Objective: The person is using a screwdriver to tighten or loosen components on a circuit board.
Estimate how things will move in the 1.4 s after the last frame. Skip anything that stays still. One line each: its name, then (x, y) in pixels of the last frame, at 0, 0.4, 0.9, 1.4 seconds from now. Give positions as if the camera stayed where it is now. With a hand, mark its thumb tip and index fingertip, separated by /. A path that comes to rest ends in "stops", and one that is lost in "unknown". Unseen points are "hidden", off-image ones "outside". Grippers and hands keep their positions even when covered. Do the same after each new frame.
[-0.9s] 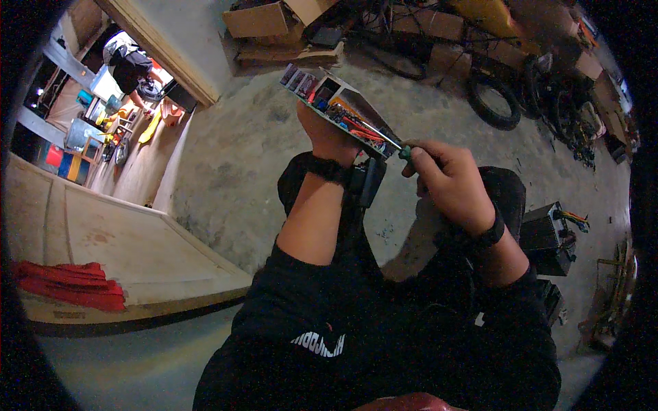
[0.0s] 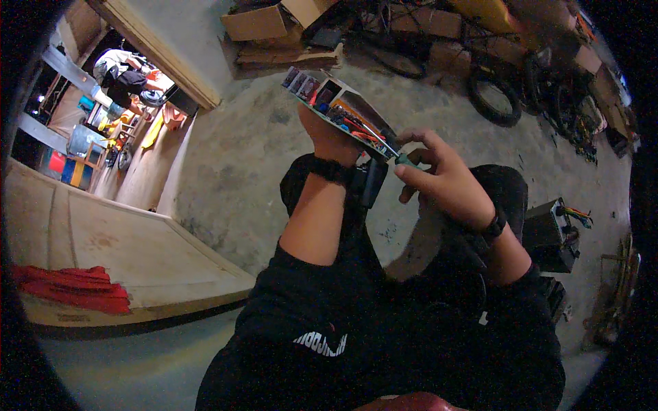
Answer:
circuit board assembly with metal heatsink and wires: (341, 113) (340, 114) (342, 113) (392, 124)
green-handled screwdriver: (395, 154) (394, 152) (427, 148) (435, 126)
left hand: (314, 90)/(329, 92) (319, 93)/(329, 94) (321, 91)/(333, 93) (360, 90)/(362, 91)
right hand: (400, 162)/(400, 144) (400, 159)/(394, 153) (392, 161)/(396, 153) (400, 129)/(408, 122)

